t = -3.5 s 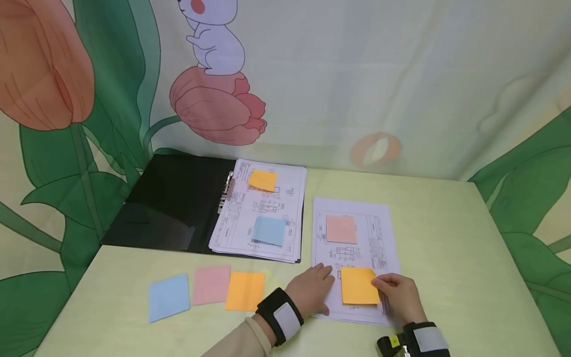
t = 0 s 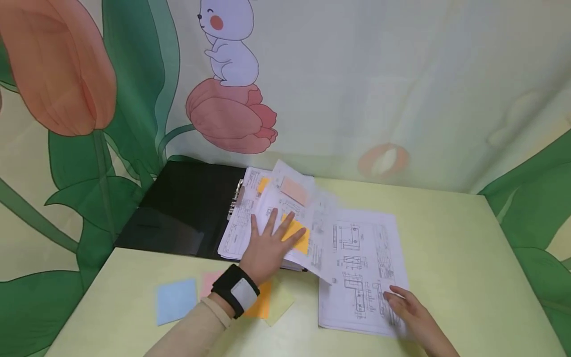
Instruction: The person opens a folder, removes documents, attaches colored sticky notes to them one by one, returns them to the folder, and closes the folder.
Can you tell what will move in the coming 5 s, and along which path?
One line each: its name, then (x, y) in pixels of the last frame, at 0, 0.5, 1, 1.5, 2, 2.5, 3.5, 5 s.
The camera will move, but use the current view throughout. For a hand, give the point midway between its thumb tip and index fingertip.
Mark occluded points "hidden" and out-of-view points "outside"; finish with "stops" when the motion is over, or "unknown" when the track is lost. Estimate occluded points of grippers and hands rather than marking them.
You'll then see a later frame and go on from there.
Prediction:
orange sticky note pad: (260, 302) (260, 302) (260, 302) (242, 296) (239, 299) (276, 296) (252, 297) (252, 297)
technical drawing sheet: (297, 218) (272, 218) stops
orange sticky note: hidden hidden hidden hidden hidden hidden (318, 280) (349, 241)
left hand: (288, 232) (268, 240) (267, 276) (260, 262) (264, 252) (281, 261) unknown
right hand: (371, 279) (368, 282) (364, 284) (362, 285) (312, 293) (284, 297) (318, 281) (345, 231)

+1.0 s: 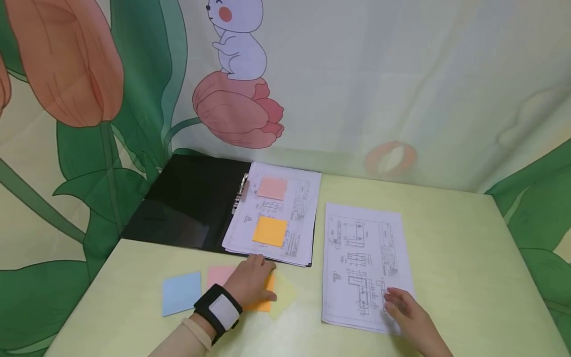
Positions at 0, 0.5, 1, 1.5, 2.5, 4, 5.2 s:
orange sticky note pad: (263, 297) (247, 290) (246, 294) (285, 292) (263, 293) stops
orange sticky note: hidden hidden hidden hidden (324, 276) (354, 238) (353, 236)
left hand: (271, 272) (265, 257) (269, 247) (286, 256) unknown
right hand: (368, 281) (366, 283) (316, 289) (289, 292) (323, 278) (349, 228) (375, 224)

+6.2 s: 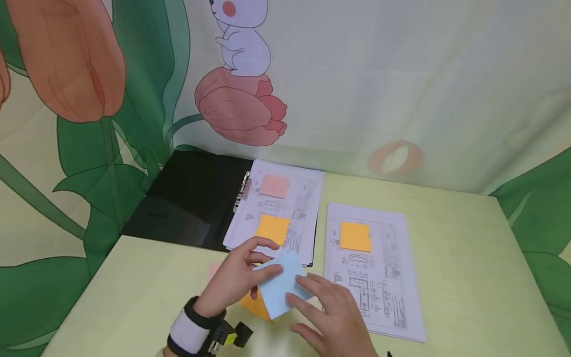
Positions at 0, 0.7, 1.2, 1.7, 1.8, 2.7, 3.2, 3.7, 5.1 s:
blue sticky note pad: (283, 284) (308, 283) (235, 285) (225, 288) stops
blue sticky note: hidden hidden (404, 269) (348, 295) (359, 297) (378, 297) (377, 297) (370, 298) (279, 231)
technical drawing sheet: (372, 269) (372, 269) (372, 269) (372, 269) (372, 269) (372, 269) (372, 269) (372, 269) (331, 212)
left hand: (273, 250) (296, 261) (230, 260) (331, 287) (342, 288) (337, 290) (341, 288) (342, 286) (310, 232)
right hand: (287, 294) (319, 279) (388, 269) (354, 284) (362, 279) (377, 282) (377, 281) (358, 280) (391, 273)

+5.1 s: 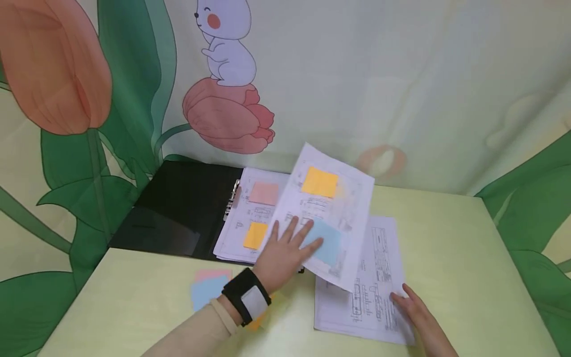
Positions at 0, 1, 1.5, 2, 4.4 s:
blue sticky note pad: (207, 295) (207, 295) (208, 299) (266, 288) (193, 299)
technical drawing sheet: (319, 216) (268, 217) stops
left hand: (300, 238) (255, 244) (199, 282) (252, 272) (314, 280)
right hand: (382, 275) (372, 283) (367, 286) (283, 304) (322, 281)

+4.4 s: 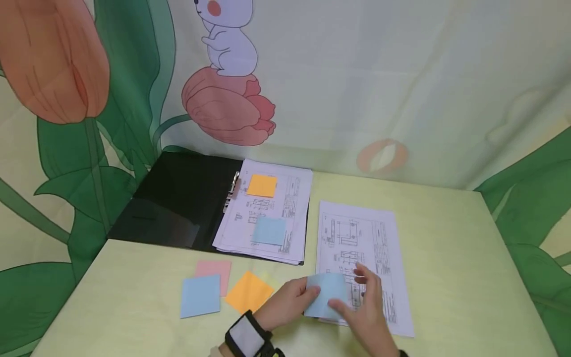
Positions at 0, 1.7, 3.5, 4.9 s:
blue sticky note: (326, 296) (339, 233) (351, 224) (351, 224)
pink sticky note pad: (214, 272) (214, 272) (273, 274) (223, 271)
left hand: (314, 273) (323, 237) (257, 241) (231, 256)
right hand: (322, 273) (331, 220) (273, 285) (340, 280)

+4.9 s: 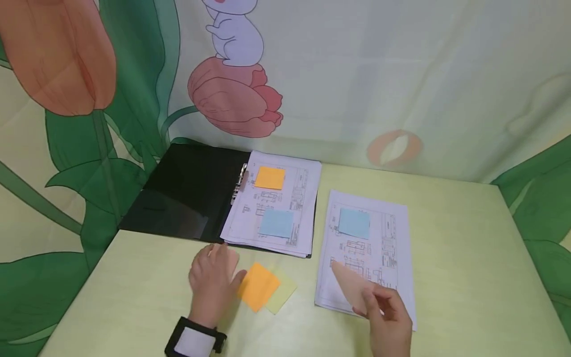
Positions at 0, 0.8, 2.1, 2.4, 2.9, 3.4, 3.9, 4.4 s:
pink sticky note pad: (229, 265) (254, 270) stops
pink sticky note: (352, 286) (376, 279) (373, 279) (285, 224) stops
technical drawing sheet: (366, 256) (366, 256) (366, 256) (366, 256) (371, 250) (379, 238) (291, 204) (275, 204)
left hand: (238, 249) (328, 270) (336, 274) (338, 278) (345, 271) (342, 237) (275, 225) (275, 229)
right hand: (347, 276) (363, 268) (360, 266) (374, 269) (395, 268) unknown

